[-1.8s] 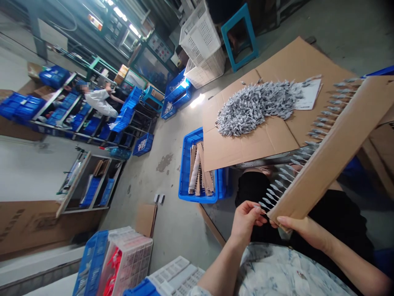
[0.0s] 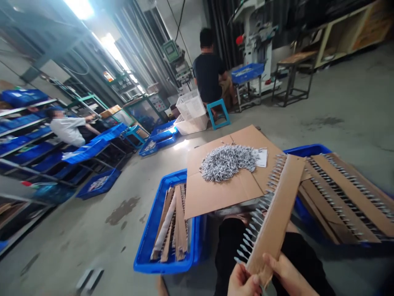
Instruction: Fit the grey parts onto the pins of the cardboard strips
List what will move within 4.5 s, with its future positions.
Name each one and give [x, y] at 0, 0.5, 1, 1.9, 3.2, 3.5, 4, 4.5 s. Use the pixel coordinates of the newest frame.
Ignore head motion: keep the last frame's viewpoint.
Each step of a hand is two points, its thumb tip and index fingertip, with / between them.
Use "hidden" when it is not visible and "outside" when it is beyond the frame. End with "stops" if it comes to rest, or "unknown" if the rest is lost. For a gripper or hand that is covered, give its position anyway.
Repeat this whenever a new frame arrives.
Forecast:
cardboard strip with grey parts on its pins: [278, 214] [284, 220] [280, 234] [262, 240] [265, 248] [267, 247] [271, 244] [271, 245]
right hand: [266, 255]/[257, 260] [289, 208]/[279, 210] [280, 227]/[274, 224] [260, 241]/[251, 242] [264, 240]/[257, 240] [266, 240]/[261, 241] [270, 238]/[263, 237] [269, 241]/[262, 238]

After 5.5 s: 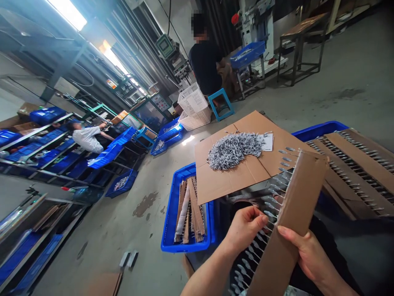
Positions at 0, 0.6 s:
left hand: [268, 217]/[264, 223] [265, 211]/[268, 215]
right hand: [278, 225]/[277, 224] [286, 217]/[287, 212]

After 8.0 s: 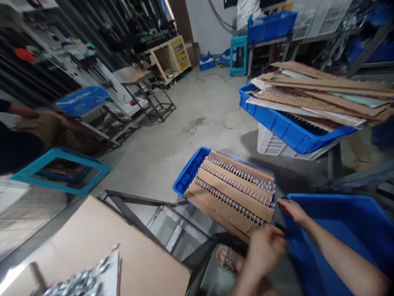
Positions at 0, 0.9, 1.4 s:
cardboard strip with grey parts on its pins: [233, 192] [233, 181] [232, 181]
left hand: [262, 224]/[261, 222] [238, 193]/[236, 193] [237, 196]/[236, 195]
right hand: [277, 197]/[276, 198] [265, 187]/[266, 189] [264, 186]/[265, 189]

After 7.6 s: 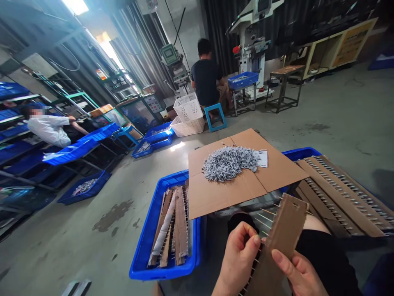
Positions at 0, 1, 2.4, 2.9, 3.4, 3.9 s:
cardboard strip with bare pins: [271, 267] [268, 260] [292, 221] [278, 242] [265, 268] [261, 280]
left hand: [259, 236]/[255, 244] [265, 236]/[262, 230] [298, 226]/[295, 230] [258, 257]/[262, 254] [248, 282]/[247, 281] [243, 283]/[246, 272]
right hand: [275, 251]/[260, 251] [272, 243]/[258, 242] [298, 198]/[289, 200] [326, 205]/[313, 200] [294, 221]/[280, 215] [303, 231]/[300, 231]

